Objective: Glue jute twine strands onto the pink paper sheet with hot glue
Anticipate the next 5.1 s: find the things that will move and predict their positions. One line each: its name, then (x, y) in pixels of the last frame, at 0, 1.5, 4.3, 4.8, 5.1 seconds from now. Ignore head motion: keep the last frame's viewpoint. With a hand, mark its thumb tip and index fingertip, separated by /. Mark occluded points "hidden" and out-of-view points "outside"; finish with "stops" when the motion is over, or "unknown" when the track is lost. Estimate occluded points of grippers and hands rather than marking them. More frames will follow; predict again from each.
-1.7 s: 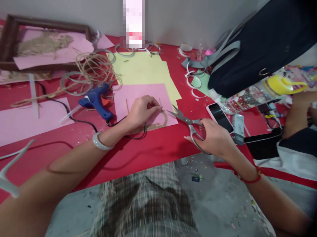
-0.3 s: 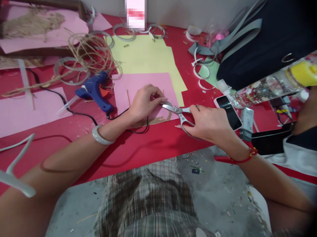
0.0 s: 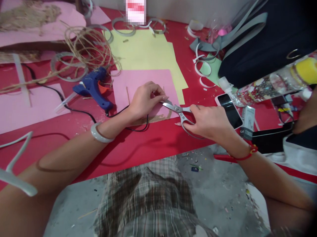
metal scissors: (179, 110) (190, 106) (193, 88) stops
blue hot glue gun: (92, 86) (92, 86) (228, 108) (227, 98) (227, 97)
loose coil of jute twine: (89, 49) (89, 49) hidden (80, 65) (77, 64)
short jute twine strand: (166, 99) (166, 92) stops
left hand: (165, 98)/(164, 98) (165, 90)/(162, 93) unknown
right hand: (183, 119)/(191, 115) (192, 118)/(203, 113) (221, 113)/(195, 134) (220, 102)/(199, 118) (217, 95)/(203, 106)

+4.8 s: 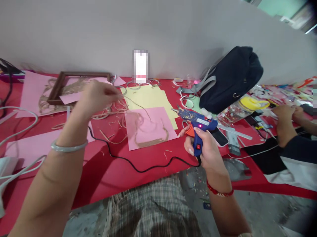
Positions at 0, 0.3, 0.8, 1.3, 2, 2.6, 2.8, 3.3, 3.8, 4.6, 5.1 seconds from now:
blue hot glue gun: (198, 123) (200, 122) (191, 126) (189, 124) (185, 127) (173, 140) (172, 142) (173, 140) (178, 136) (179, 134) (183, 132)
right hand: (193, 126)/(185, 136) (192, 122)/(187, 129) (186, 129)/(185, 138) (184, 127)/(184, 136) (180, 131)/(181, 138) (174, 148)/(175, 147) (174, 150)/(174, 147) (174, 148)/(176, 147) (173, 144)/(178, 147) (173, 142)/(177, 144) (179, 140)/(178, 143)

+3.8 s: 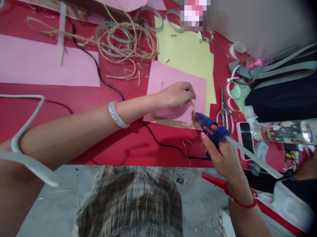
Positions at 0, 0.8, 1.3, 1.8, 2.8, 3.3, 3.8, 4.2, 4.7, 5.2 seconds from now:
blue hot glue gun: (212, 129) (216, 128) (223, 127) (219, 126) (243, 129) (245, 128) hidden hidden outside (200, 119)
left hand: (187, 97)/(196, 101) (189, 96)/(196, 101) (186, 98)/(196, 100) (184, 99)/(194, 101) (187, 104)/(188, 103) (193, 107)/(186, 99) (186, 90)/(186, 92) (203, 100)/(204, 102) (165, 132)/(151, 134) unknown
right hand: (201, 135)/(203, 141) (204, 134)/(203, 137) (213, 135)/(204, 135) (210, 130)/(203, 134) (234, 133)/(219, 133) (235, 128)/(218, 131) outside unknown

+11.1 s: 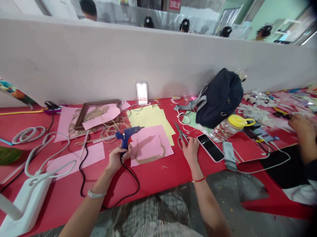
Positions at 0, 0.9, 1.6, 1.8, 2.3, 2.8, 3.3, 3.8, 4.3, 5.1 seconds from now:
blue hot glue gun: (127, 135) (127, 135) (127, 135) (127, 135) (161, 149) (189, 158) (173, 149) (171, 147) (170, 147) (168, 147)
left hand: (127, 151)/(128, 152) (127, 150)/(129, 151) (127, 150)/(129, 151) (127, 150)/(129, 151) (162, 163)/(162, 158) (147, 150)/(148, 152) (141, 161)/(140, 138) (136, 146)/(139, 138) (141, 162)/(139, 137) (141, 165)/(140, 138)
right hand: (183, 138)/(185, 139) (183, 139)/(185, 139) (183, 138)/(185, 139) (183, 138)/(185, 139) (158, 156)/(157, 149) (180, 161)/(179, 164) (168, 155)/(171, 161) (166, 153)/(170, 160) (164, 153)/(169, 158) (162, 153)/(168, 159)

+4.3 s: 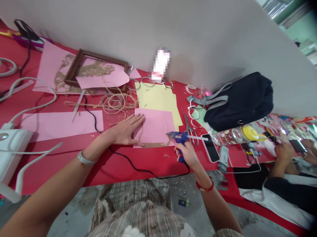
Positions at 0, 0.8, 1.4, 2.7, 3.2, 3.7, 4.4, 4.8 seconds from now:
blue hot glue gun: (179, 138) (177, 138) (177, 139) (178, 141) (176, 142) (175, 144) (179, 146) (181, 146)
right hand: (172, 143)/(175, 149) (170, 142)/(173, 150) (169, 144)/(173, 151) (171, 147)/(174, 153) (169, 148)/(172, 153) (170, 151)/(173, 157) (173, 153)/(177, 160) (175, 153)/(179, 159)

